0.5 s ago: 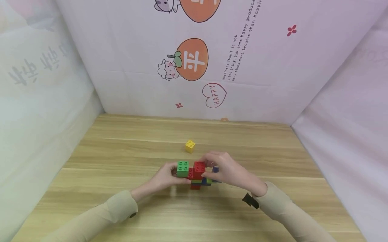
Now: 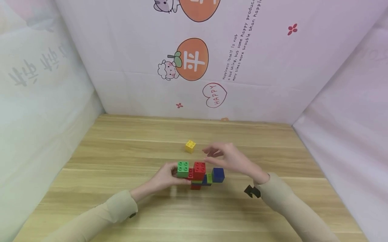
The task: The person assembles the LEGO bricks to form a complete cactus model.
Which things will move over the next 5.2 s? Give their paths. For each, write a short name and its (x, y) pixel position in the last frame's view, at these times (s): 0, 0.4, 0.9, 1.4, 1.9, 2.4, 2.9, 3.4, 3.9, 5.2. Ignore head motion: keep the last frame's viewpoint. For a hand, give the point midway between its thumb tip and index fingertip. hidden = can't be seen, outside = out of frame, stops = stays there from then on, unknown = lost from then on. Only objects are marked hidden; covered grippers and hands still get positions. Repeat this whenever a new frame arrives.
yellow square LEGO brick: (190, 146) (190, 146) (190, 146) (191, 145) (191, 145) (196, 144) (198, 143) (202, 148) (205, 152) (202, 162)
right hand: (208, 158) (206, 148) (202, 144) (196, 146) (195, 147) (200, 146) (202, 145) (206, 151) (209, 153) (206, 162)

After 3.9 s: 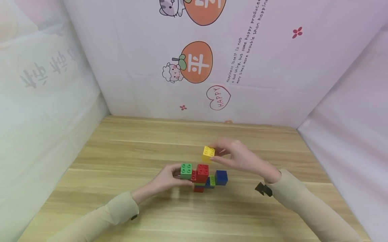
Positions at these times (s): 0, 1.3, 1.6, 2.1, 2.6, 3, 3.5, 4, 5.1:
yellow square LEGO brick: (209, 154) (205, 164) stops
right hand: (213, 155) (209, 164) (208, 164) (208, 165) (207, 167) (208, 167) (209, 167) (211, 166) (226, 176)

